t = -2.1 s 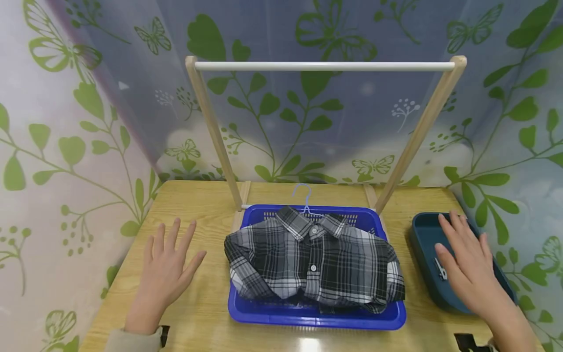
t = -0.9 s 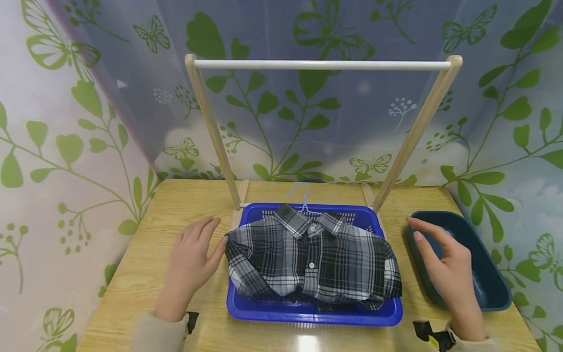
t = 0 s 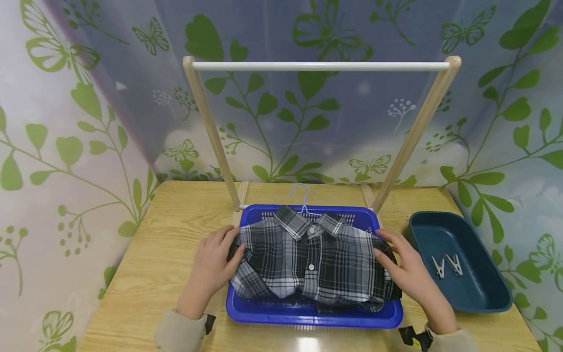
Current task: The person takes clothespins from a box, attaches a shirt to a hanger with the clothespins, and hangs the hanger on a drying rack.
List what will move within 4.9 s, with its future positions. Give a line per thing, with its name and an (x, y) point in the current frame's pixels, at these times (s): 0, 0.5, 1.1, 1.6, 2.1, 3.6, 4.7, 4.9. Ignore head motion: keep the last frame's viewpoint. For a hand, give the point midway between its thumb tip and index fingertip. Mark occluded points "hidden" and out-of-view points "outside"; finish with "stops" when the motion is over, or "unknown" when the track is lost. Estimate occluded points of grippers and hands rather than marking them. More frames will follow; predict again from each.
plaid shirt on a light blue hanger: (312, 259) (312, 259) (312, 262) (312, 262) (312, 258) (317, 242) (323, 229) (325, 230)
left hand: (245, 234) (249, 236) (249, 235) (248, 235) (245, 235) (238, 218) (240, 200) (238, 202)
right hand: (371, 237) (367, 241) (368, 238) (370, 236) (374, 234) (391, 208) (412, 193) (412, 193)

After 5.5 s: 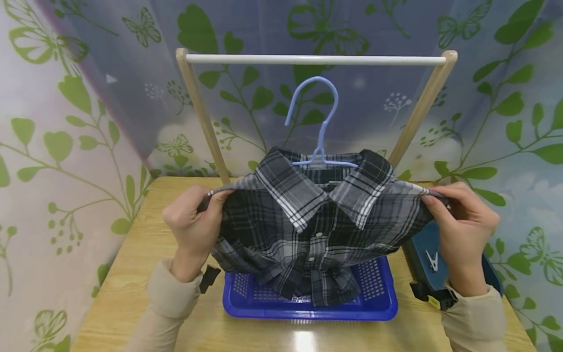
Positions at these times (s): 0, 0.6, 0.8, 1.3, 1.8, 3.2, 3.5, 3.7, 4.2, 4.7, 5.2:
left hand: (227, 196) (225, 198) (222, 199) (217, 202) stops
right hand: (420, 190) (422, 190) (424, 189) (424, 190) (438, 196) (429, 240) (426, 246) (425, 247) (424, 244) (421, 244) (419, 249)

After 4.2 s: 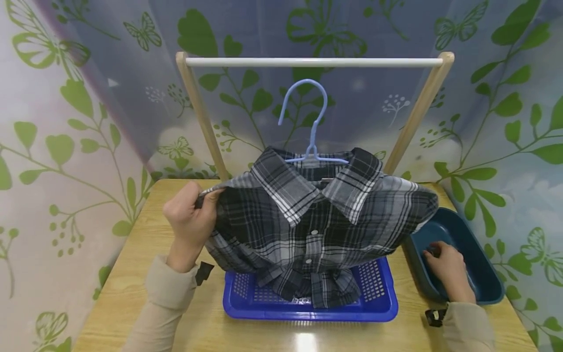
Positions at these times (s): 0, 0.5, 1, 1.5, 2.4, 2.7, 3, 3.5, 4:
light gray clothespin: hidden hidden (429, 250) (434, 251) (436, 231) (437, 224) (437, 218) (434, 215) (429, 211)
right hand: (422, 244) (419, 244) (417, 249) (420, 250) (430, 227) (432, 221) (434, 214) (436, 208) (439, 201)

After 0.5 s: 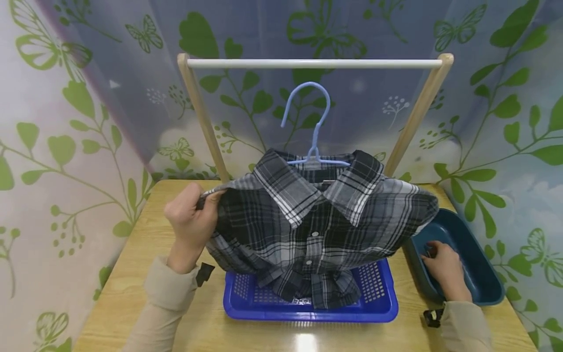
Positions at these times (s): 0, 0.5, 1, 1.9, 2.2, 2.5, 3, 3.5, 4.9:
light gray clothespin: hidden (429, 252) (434, 253) (436, 233) (438, 226) (438, 219) (435, 216) (431, 212) (349, 168)
right hand: (418, 247) (416, 252) (419, 252) (429, 230) (432, 223) (434, 216) (436, 211) (439, 204) (379, 171)

